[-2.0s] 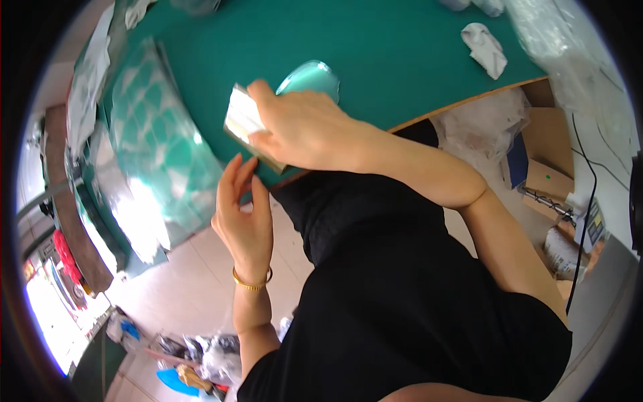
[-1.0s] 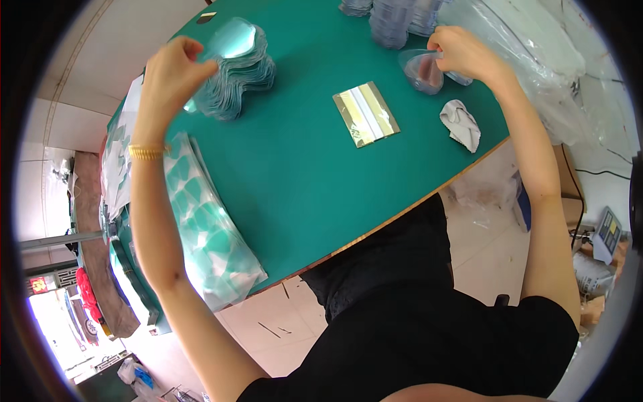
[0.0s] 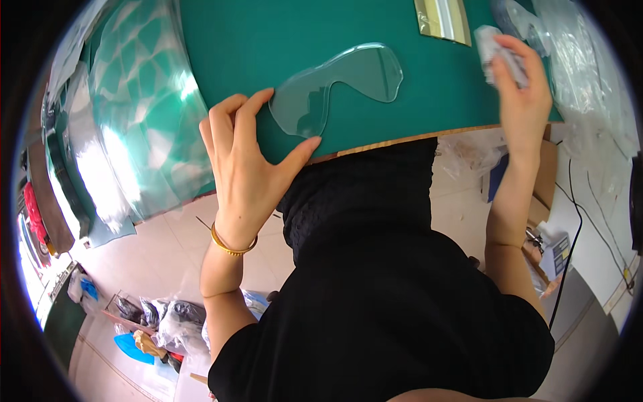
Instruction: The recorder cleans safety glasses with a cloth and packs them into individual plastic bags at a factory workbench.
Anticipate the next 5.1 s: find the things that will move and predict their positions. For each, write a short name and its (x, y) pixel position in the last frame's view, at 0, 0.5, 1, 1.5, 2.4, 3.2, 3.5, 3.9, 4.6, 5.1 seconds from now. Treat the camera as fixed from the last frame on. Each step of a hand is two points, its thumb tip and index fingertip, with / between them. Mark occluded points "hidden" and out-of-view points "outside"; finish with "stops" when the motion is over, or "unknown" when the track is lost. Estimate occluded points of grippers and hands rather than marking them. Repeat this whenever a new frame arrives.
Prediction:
white wiping cloth: (499, 55) (317, 87) (399, 69) (527, 84) (531, 89) stops
clear goggle lens: (334, 74) (303, 99) (329, 74) (292, 93) stops
goggle-shaped protective film: hidden hidden hidden hidden (118, 166) (111, 77) (124, 86) (180, 123) (383, 144) (339, 79)
left hand: (303, 144)/(268, 95) (305, 140)/(274, 96) (303, 139)/(269, 95) (149, 162)/(118, 156) (82, 155)/(92, 144) (109, 120)/(110, 106) (102, 124)/(79, 120) (131, 159)/(161, 118) (327, 174)/(310, 160) (283, 117)/(270, 100)
right hand: (493, 62)/(493, 42) (335, 101)/(326, 94) (398, 75)/(407, 68) (543, 65)/(546, 57) (138, 156)/(122, 147) (90, 37)/(113, 26) unknown

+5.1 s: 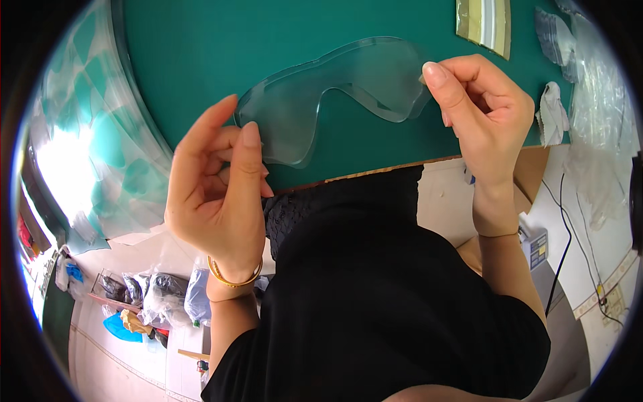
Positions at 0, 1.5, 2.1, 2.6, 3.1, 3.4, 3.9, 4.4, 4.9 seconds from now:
gold and white striped squeegee card: (483, 24) (483, 24) (480, 21) (399, 33) (443, 68) (489, 68) (527, 97) stops
goggle-shaped protective film: (332, 80) (329, 81) (327, 74) (307, 73) (316, 67) (318, 69) (337, 76) (334, 113) (331, 99)
left hand: (252, 131)/(235, 107) (248, 128)/(205, 99) (245, 124)/(206, 96) (252, 114)/(210, 85) (251, 114)/(209, 85) (251, 115)/(206, 85) (259, 125)/(197, 89) (248, 173)/(137, 174) (239, 159)/(162, 143)
right hand: (427, 67)/(431, 79) (415, 71)/(426, 86) (487, 1)/(527, 12) (408, 72)/(442, 43) (461, 73)/(494, 53) (508, 54)/(532, 48) (409, 97)/(457, 61) (413, 100)/(442, 58) (412, 104)/(443, 98)

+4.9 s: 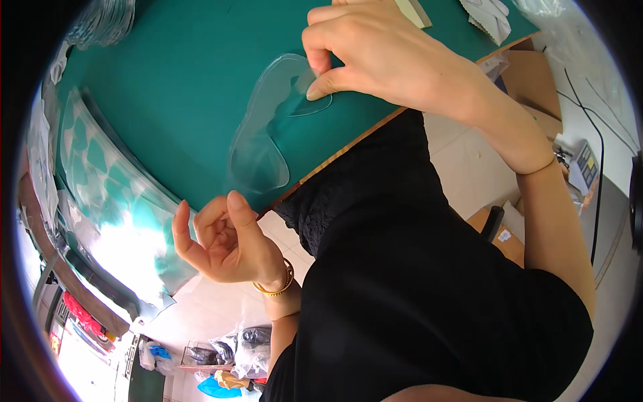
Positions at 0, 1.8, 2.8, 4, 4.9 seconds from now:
gold and white striped squeegee card: (415, 13) (257, 80) (229, 145) (313, 0) (313, 0)
white wiping cloth: (487, 18) (487, 18) (487, 18) (487, 18) outside
clear goggle lens: hidden hidden hidden outside (251, 112)
goggle-shaped protective film: (266, 126) (248, 150) (283, 87) hidden hidden
left hand: (232, 195)/(178, 204) (230, 178)/(179, 184) (245, 197)/(199, 181) unknown
right hand: (324, 93)/(344, 71) (274, 85)/(280, 48) (255, 159)/(246, 121) outside outside

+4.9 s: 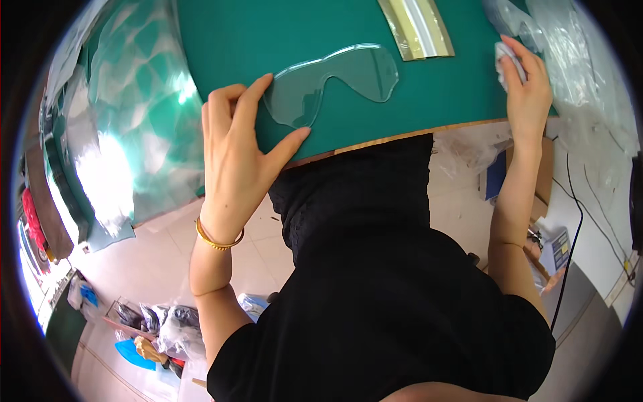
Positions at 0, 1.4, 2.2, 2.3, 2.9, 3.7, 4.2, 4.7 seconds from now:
white wiping cloth: (509, 64) (351, 89) (519, 77) stops
goggle-shaped protective film: hidden hidden hidden hidden (116, 51) (95, 72) (133, 16) (174, 27)
clear plastic backing sheet: hidden hidden (160, 107) (160, 107) (165, 87) (146, 102) (117, 135) (103, 158)
left hand: (297, 131)/(266, 82) (298, 133)/(270, 84) (127, 156)/(101, 155) (124, 164)/(103, 164) (95, 87)/(101, 79) (65, 78)/(73, 65) (55, 129)/(58, 116) (45, 136)/(43, 131)
right hand: (505, 57)/(504, 40) (358, 91)/(369, 87) (523, 25)/(519, 7) (502, 7)/outside (102, 62)/(103, 54) unknown

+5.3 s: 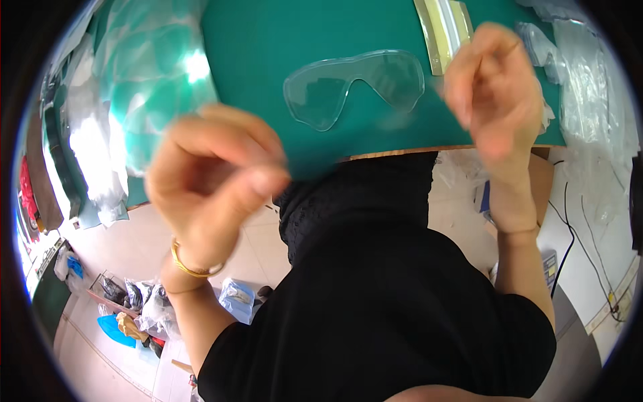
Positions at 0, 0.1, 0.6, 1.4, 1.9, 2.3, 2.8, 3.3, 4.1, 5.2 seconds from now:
gold and white striped squeegee card: (442, 32) (442, 32) (442, 32) (442, 32) (442, 32) (442, 32) (442, 32) (442, 32) (444, 59) (394, 51)
goggle-shaped protective film: (367, 136) (394, 198) (392, 198) (360, 92) (357, 86) (354, 86) (354, 85) (353, 84) (350, 75) (337, 78)
left hand: (265, 182)/(242, 145) (322, 206)/(302, 186) (329, 199)/(325, 184) (294, 126)/(277, 93) (287, 102)/(258, 75) (288, 101)/(257, 74) unknown
right hand: (493, 149)/(459, 43) (493, 195)/(455, 105) (457, 144)/(464, 142) (440, 82)/(445, 97) (424, 68)/(432, 87) (423, 68)/(431, 87) unknown

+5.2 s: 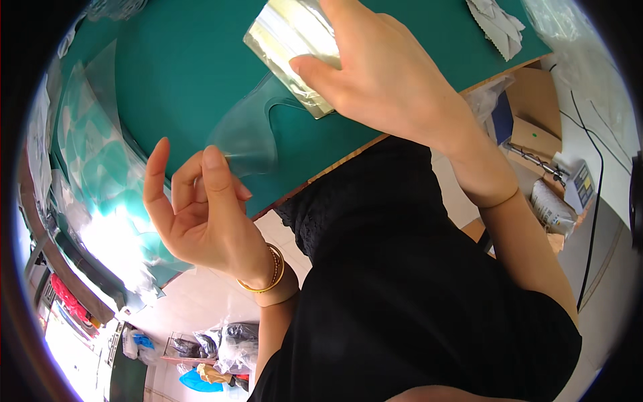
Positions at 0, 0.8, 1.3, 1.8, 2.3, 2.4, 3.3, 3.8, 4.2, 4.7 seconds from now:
gold and white striped squeegee card: (296, 52) (251, 71) (210, 122) outside stops
white wiping cloth: (496, 25) (496, 25) (496, 25) (496, 25) (496, 25) (496, 25) (486, 15) (261, 85) (301, 53) (260, 155)
clear goggle lens: (263, 106) (263, 106) (263, 106) (277, 84) hidden hidden hidden hidden hidden hidden
clear goggle lens: hidden hidden hidden hidden outside outside (281, 90) (266, 69) (264, 70) (252, 97)
goggle-shaped protective film: (253, 116) (250, 128) (250, 128) (280, 84) hidden hidden hidden hidden hidden hidden
left hand: (212, 147)/(168, 143) (226, 167)/(196, 146) (215, 188)/(185, 164) (262, 117)/(244, 90) unknown
right hand: (309, 60)/(331, 27) (263, 88)/(276, 52) (238, 127)/(241, 83) outside outside outside (485, 9)/outside (266, 86)/(260, 76) (286, 50)/(278, 35) (274, 146)/(256, 144)

